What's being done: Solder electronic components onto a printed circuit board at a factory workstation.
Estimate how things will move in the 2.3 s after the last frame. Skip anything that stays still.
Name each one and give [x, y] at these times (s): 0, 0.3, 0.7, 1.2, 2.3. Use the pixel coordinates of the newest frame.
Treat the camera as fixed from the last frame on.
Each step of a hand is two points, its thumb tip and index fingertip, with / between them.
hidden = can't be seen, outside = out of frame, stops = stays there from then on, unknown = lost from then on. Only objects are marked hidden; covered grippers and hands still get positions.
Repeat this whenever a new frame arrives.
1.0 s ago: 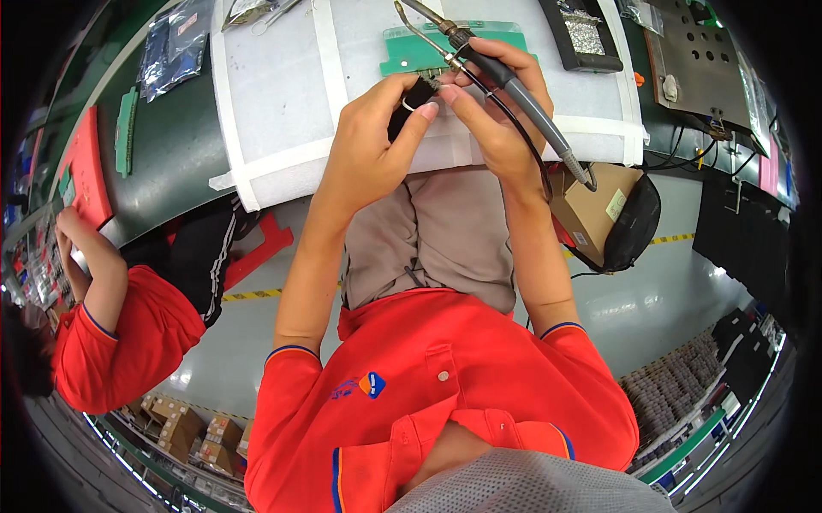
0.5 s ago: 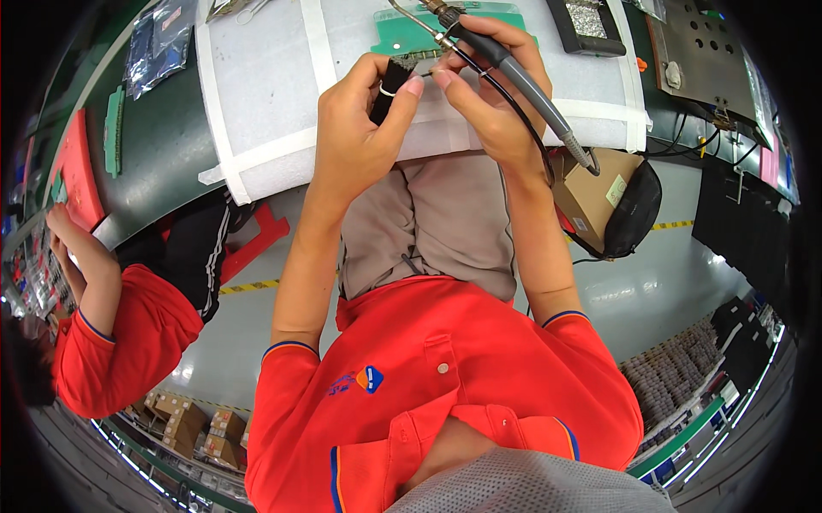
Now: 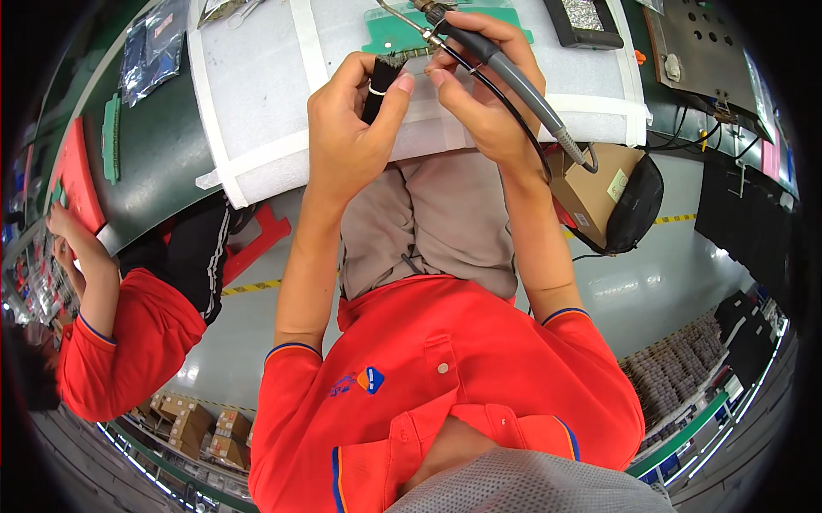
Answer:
gray soldering iron with solder feed tube: [491, 54] [507, 57] [537, 70] [523, 66] [524, 66]
bundle of black wires with white band: [379, 88] [345, 79] [349, 71] stops
left hand: [406, 80]/[398, 80] [378, 66]/[366, 71] stops
right hand: [439, 68]/[456, 14] [464, 55]/[476, 26] [535, 65]/[546, 65] [517, 59]/[528, 59] [519, 60]/[531, 60]

